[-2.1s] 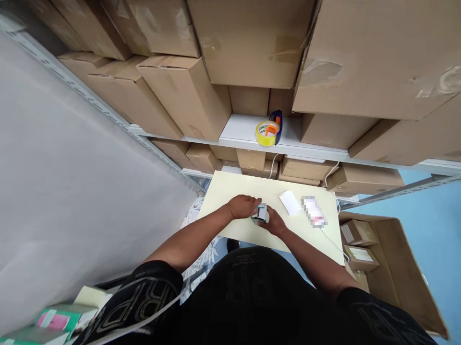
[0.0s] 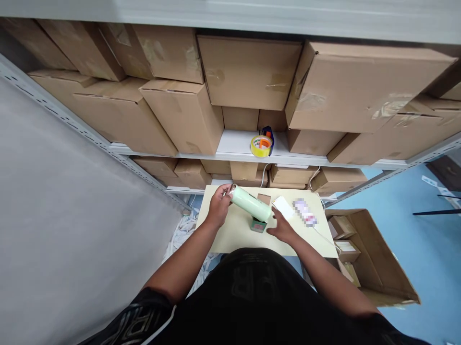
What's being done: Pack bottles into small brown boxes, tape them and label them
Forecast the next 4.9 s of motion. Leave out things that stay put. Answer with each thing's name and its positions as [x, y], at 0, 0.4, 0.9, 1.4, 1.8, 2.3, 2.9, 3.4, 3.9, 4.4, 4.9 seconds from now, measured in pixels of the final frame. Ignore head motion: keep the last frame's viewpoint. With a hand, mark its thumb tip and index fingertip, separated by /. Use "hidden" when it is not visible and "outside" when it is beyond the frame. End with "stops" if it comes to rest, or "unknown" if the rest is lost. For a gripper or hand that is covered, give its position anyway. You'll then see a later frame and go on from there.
green and pink product box: [259, 221] [259, 221] [259, 221] [259, 221] [259, 221] [259, 221] [259, 221] [267, 189] [268, 189] [270, 190] [268, 200]
pale green bottle: [250, 203] [248, 206] [243, 209] [250, 213] [254, 209] [253, 207] [262, 223] [287, 220] [297, 231] [289, 212] [275, 208]
left hand: [232, 195]/[234, 188] [233, 195]/[232, 188] [241, 202]/[241, 198] [252, 206]/[250, 200] [252, 200]/[254, 196] [258, 206]/[252, 199] [264, 226]/[269, 210] [261, 190]/[259, 196] unknown
right hand: [266, 228]/[270, 210] [257, 218]/[257, 211] [249, 231]/[254, 218] [258, 229]/[256, 218] [261, 226]/[260, 215] [253, 230]/[260, 211] [271, 209]/[267, 195] [287, 216]/[296, 207] [297, 229]/[305, 219] [300, 206]/[304, 198] [276, 211]/[286, 199]

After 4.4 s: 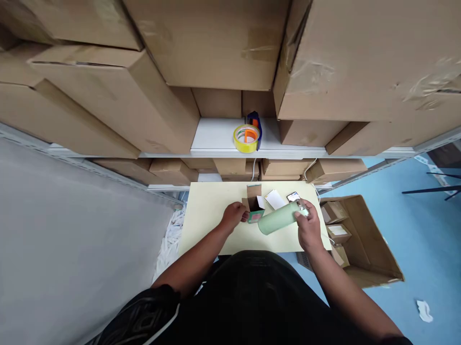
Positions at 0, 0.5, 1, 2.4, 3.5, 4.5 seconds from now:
green and pink product box: [255, 208] [258, 209] [257, 214] [255, 213] [206, 192] [208, 192]
pale green bottle: [282, 218] [266, 215] [257, 216] hidden hidden hidden
left hand: [248, 207]/[245, 211] [253, 218]/[248, 221] [249, 221]/[246, 223] [253, 227]/[256, 220] [205, 201]/[202, 186] [210, 242]/[213, 238]
right hand: [293, 212]/[298, 201] [266, 219]/[278, 203] [258, 225]/[262, 206] [259, 223]/[258, 216] [208, 205]/[210, 189] unknown

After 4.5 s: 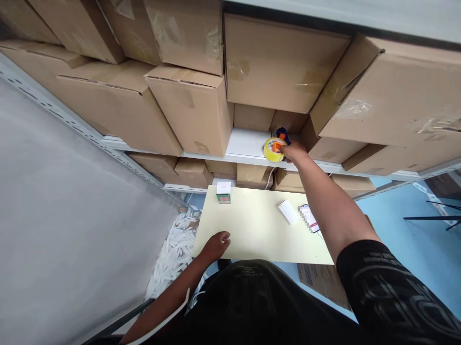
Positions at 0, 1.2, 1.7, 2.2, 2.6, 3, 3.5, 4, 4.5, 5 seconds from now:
left hand: [228, 241]/[231, 238] [246, 281]/[247, 276] unknown

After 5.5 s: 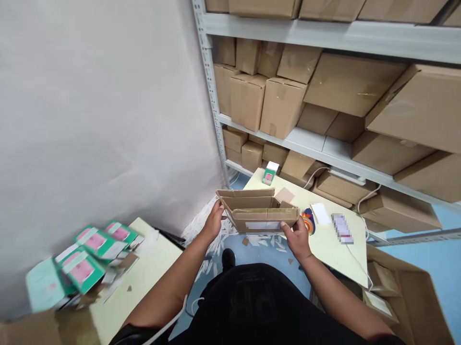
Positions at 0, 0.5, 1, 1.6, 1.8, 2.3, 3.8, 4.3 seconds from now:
small brown cardboard box: [258, 212] [266, 187] [278, 191] [282, 193] [278, 191] [277, 192] stops
left hand: [223, 205]/[227, 199] [246, 176]/[255, 173] [264, 182]/[264, 177] [266, 183]/[265, 173] [266, 182]/[269, 176] [266, 189]/[271, 186] [260, 186]/[266, 186] [267, 195]/[273, 196]
right hand: [282, 223]/[286, 214] [285, 207]/[291, 196] [297, 207]/[297, 202] [298, 204]/[303, 198] [293, 202]/[294, 205] [286, 207]/[284, 202] [289, 210]/[296, 203] [298, 213]/[299, 209]

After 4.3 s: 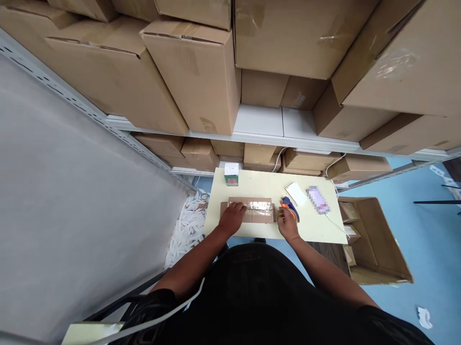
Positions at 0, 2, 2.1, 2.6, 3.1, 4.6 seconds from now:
tape dispenser with yellow roll: [290, 209] [251, 208] [251, 208] [250, 207] [267, 207] [291, 221]
small brown cardboard box: [251, 211] [242, 215] [243, 216] [246, 214] [253, 213] [253, 212]
left hand: [240, 213]/[247, 210] [221, 208]/[224, 211] [225, 209]/[228, 213] [238, 221]/[240, 201] [245, 223]/[240, 200] [235, 205]/[236, 204]
right hand: [279, 216]/[279, 208] [264, 215]/[256, 202] [263, 215]/[255, 202] [262, 213]/[255, 200] [278, 215]/[271, 201] [295, 219]/[296, 216]

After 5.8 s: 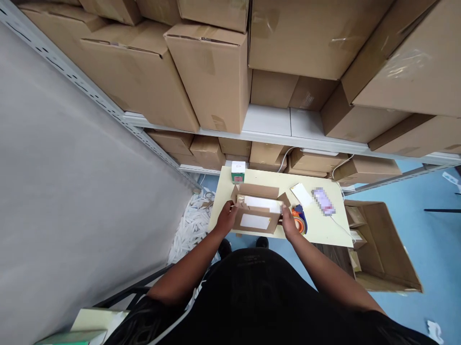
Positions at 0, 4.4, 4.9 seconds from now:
small brown cardboard box: [258, 211] hidden outside
left hand: [237, 204]/[238, 204] outside unknown

